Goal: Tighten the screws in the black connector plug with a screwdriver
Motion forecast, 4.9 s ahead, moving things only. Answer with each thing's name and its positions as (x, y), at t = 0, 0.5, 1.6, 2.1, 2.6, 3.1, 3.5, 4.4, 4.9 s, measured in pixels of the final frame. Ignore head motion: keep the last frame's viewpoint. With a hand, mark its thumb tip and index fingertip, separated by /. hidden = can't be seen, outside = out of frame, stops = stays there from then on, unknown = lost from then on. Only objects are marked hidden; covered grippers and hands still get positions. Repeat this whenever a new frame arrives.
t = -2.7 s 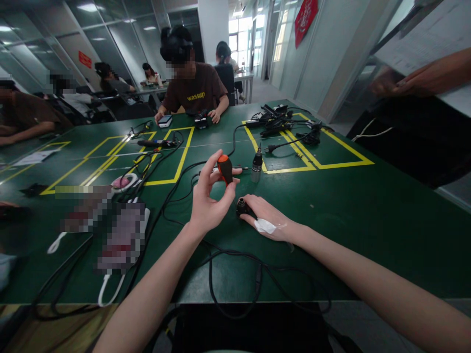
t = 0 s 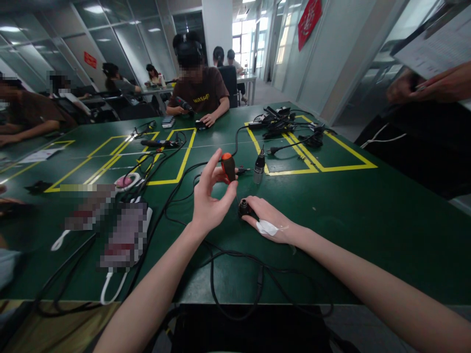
orange and black screwdriver: (230, 172) (230, 174) (236, 177) (240, 175) (240, 174) (235, 177) (233, 176) (230, 174) (229, 170)
left hand: (237, 184)/(221, 151) (237, 185)/(224, 149) (245, 191)/(237, 175) (244, 192)/(234, 183) (243, 192)/(240, 180) (244, 192)/(241, 182) (244, 188)/(237, 184) (242, 183)/(242, 178) (233, 181)/(221, 149)

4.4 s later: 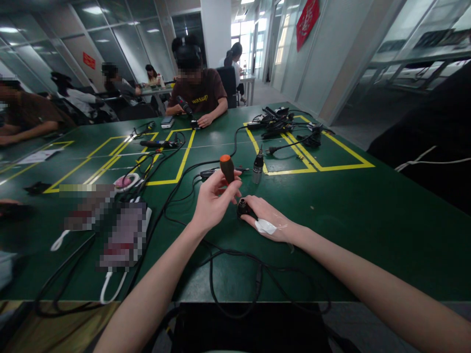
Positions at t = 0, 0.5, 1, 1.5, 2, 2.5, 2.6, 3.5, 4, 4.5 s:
left hand: (240, 182)/(241, 177) (232, 180)/(219, 148) (236, 182)/(218, 149) (235, 181)/(218, 149) (234, 181)/(217, 148) (235, 183)/(216, 148) (235, 183)/(219, 150) (236, 184)/(223, 150) stops

